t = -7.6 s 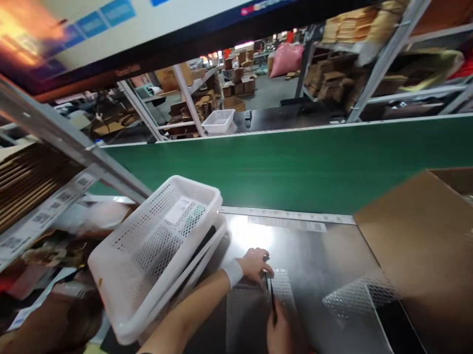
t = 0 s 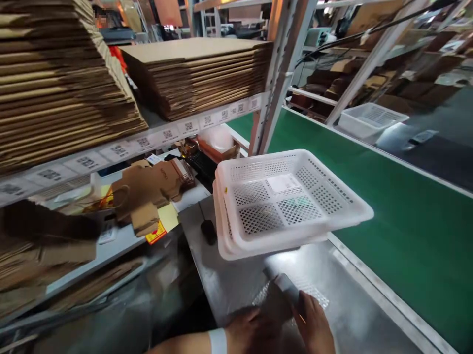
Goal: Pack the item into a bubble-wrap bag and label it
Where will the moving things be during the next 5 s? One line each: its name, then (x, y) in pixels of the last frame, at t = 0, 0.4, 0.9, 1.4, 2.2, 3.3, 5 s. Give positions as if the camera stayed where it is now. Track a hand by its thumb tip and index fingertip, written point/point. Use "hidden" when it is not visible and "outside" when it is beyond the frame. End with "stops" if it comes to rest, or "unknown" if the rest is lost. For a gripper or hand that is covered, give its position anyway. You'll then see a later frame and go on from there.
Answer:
clear bubble-wrap bag: (279, 307) (275, 309) (280, 317) (275, 331) (271, 334) (271, 335) (263, 313)
small dark rectangular box: (288, 289) (286, 287) (311, 314) (302, 308) (294, 308) (294, 303) (274, 304)
right hand: (295, 304)/(298, 292) (293, 301)/(296, 288) (319, 296)/(315, 291) (320, 320)/(308, 313) (321, 344)/(302, 320) (308, 323)/(297, 300) (292, 327)/(286, 312)

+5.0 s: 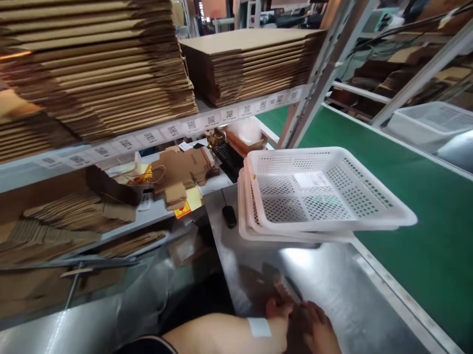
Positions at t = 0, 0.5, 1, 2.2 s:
clear bubble-wrap bag: (273, 300) (269, 299) (269, 304) (279, 308)
small dark rectangular box: (285, 294) (288, 290) (291, 294) (296, 297)
left hand: (287, 308)/(292, 299) (289, 308)/(291, 295) (282, 316)/(284, 296) (255, 333)/(268, 321)
right hand: (302, 318)/(297, 305) (298, 311)/(298, 303) (299, 317)/(295, 298) (293, 310)/(308, 302)

